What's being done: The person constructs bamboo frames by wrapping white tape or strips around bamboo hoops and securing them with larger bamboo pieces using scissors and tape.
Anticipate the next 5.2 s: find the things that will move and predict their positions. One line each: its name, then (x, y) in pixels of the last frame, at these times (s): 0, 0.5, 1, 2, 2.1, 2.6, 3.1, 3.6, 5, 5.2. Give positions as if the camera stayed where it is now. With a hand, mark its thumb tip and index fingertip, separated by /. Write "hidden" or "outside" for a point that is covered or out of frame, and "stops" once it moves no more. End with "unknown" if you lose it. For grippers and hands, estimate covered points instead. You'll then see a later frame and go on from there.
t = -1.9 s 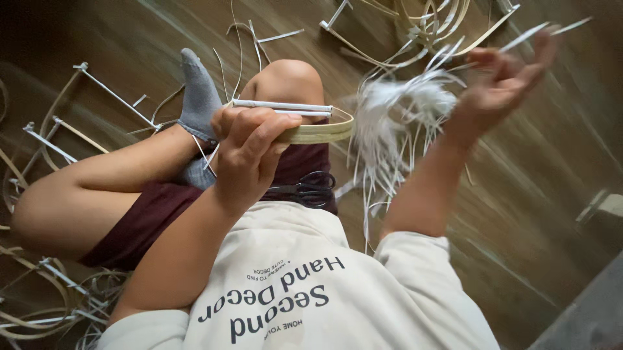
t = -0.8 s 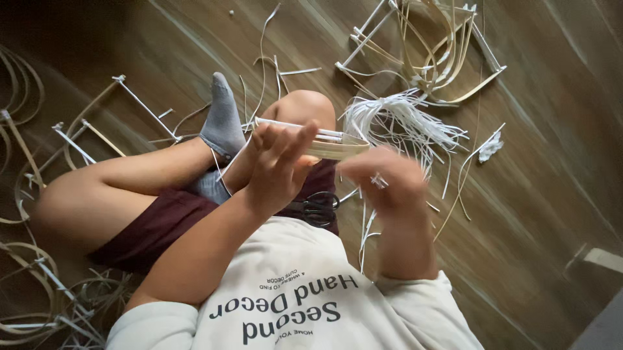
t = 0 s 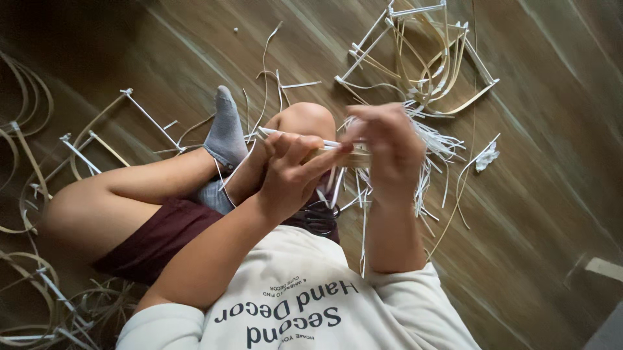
curved bamboo frame with white crossbars: (321, 149) (329, 135) (324, 133) (335, 140) (336, 144) (340, 131) (333, 140) (344, 136) (350, 142) (337, 121)
white wrapping strip: (339, 175) (327, 195) (314, 190) (332, 129) (330, 140) (327, 133) (349, 162) (342, 102) (344, 121) (343, 68)
left hand: (326, 165)/(339, 150) (316, 140)/(325, 122) (310, 139)/(316, 119) (323, 145)/(328, 125) (329, 145)/(335, 128) (324, 134)/(329, 116) (326, 142)/(332, 122) (326, 140)/(334, 125) (335, 148)/(344, 131) (323, 127)/(329, 109)
right hand: (375, 132)/(368, 112) (326, 156)/(320, 148) (320, 135)/(319, 126) (341, 111)/(333, 112) (342, 109)/(333, 112) (316, 157)/(327, 134) (352, 147)/(341, 136) (376, 98)/(362, 94) (352, 104)/(342, 108) (448, 145)/(417, 128)

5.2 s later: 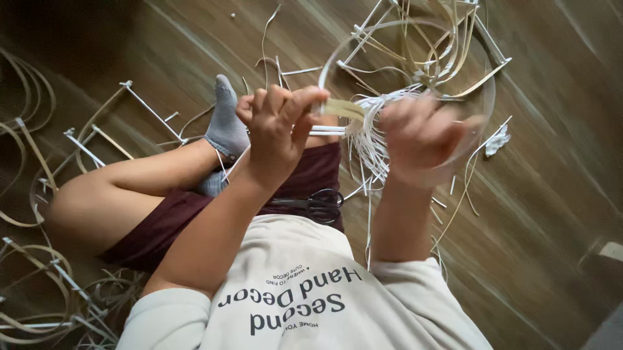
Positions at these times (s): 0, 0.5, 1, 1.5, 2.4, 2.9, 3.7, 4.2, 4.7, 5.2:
curved bamboo frame with white crossbars: (333, 109) (331, 112) (334, 128) (330, 106) (341, 137) (336, 113) (346, 128) (350, 131) (343, 111) (341, 135)
white wrapping strip: (336, 53) (324, 137) (333, 133) (362, 103) (353, 160) (323, 147) (356, 112) (356, 101) (330, 112) (357, 105)
left hand: (319, 116)/(323, 97) (318, 117)/(322, 96) (328, 139)/(332, 117) (313, 110)/(320, 91) (316, 133)/(320, 122) (315, 117)/(322, 100) (326, 132)/(337, 116) (336, 131)/(346, 116) (326, 116)/(332, 93) (339, 135)/(340, 117)
right hand: (445, 129)/(413, 112) (331, 148)/(320, 146) (336, 93)/(326, 98) (335, 158)/(330, 132) (312, 91)/(310, 106) (331, 146)/(324, 127) (371, 104)/(369, 97) (411, 114)/(377, 102) (315, 142)/(332, 112) (363, 116)/(359, 98)

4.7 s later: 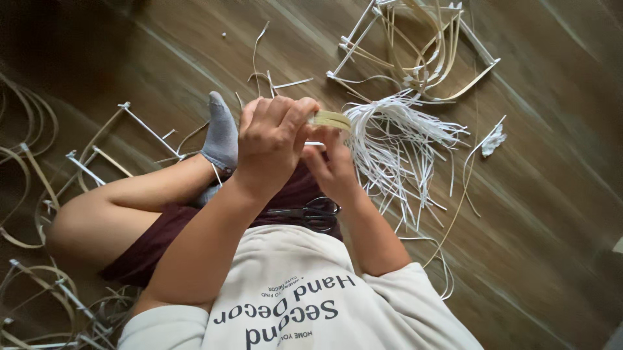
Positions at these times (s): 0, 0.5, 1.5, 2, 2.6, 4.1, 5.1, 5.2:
curved bamboo frame with white crossbars: (326, 121) (327, 144) (302, 161) (309, 164) (315, 172) (250, 136) (289, 154) (285, 148)
white wrapping strip: (316, 122) (336, 115) (402, 197) (382, 210) (380, 187) (355, 201) (303, 188) (297, 208)
left hand: (311, 126)/(314, 104) (325, 145)/(323, 126) (321, 181)/(324, 129) (331, 185)/(331, 129) (332, 191)/(331, 138) (330, 195)/(333, 149) (310, 167)/(288, 111) (305, 164)/(289, 111)
right hand: (304, 152)/(317, 122) (343, 125)/(338, 107) (346, 155)/(349, 140) (336, 160)/(341, 149) (342, 164)/(338, 160) (333, 184)/(338, 182) (302, 220)/(309, 218) (313, 281)/(317, 277)

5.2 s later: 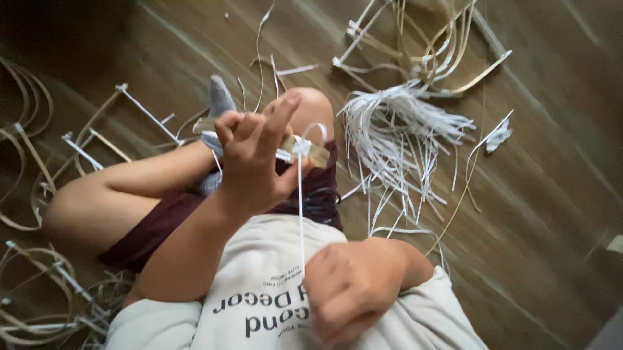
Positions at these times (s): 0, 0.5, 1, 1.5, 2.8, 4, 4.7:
curved bamboo frame with white crossbars: (290, 145) (298, 153) (305, 162) (280, 168) (312, 163) (331, 167) (336, 163)
white wrapping strip: (301, 209) (283, 177) (273, 215) (328, 117) (291, 164) (278, 156) (271, 148)
left hand: (310, 162)/(296, 106) (300, 153)/(296, 138) (302, 159)/(298, 152) (314, 185)/(289, 144) (238, 140)/(258, 137) (254, 147)/(270, 148) (258, 150)/(270, 152)
right hand: (315, 286)/(320, 282) (280, 213)/(267, 204) (260, 302)/(254, 283) (335, 138)/(319, 143) (350, 184)/(340, 180) (268, 172)/(277, 169) (268, 165)/(273, 152)

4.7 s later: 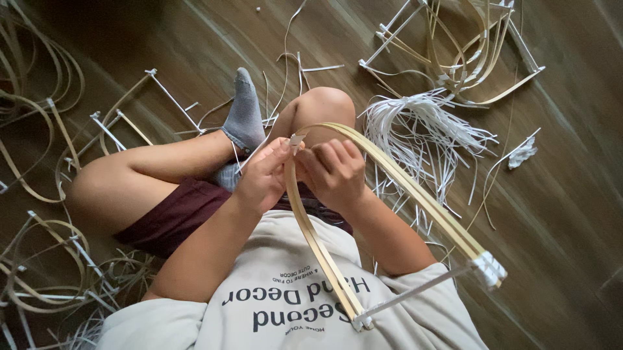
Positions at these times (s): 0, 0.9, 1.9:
white wrapping strip: (299, 144) (302, 143) (356, 125)
right hand: (293, 161)/(300, 149) (300, 163)/(306, 159) (427, 118)/(428, 117)

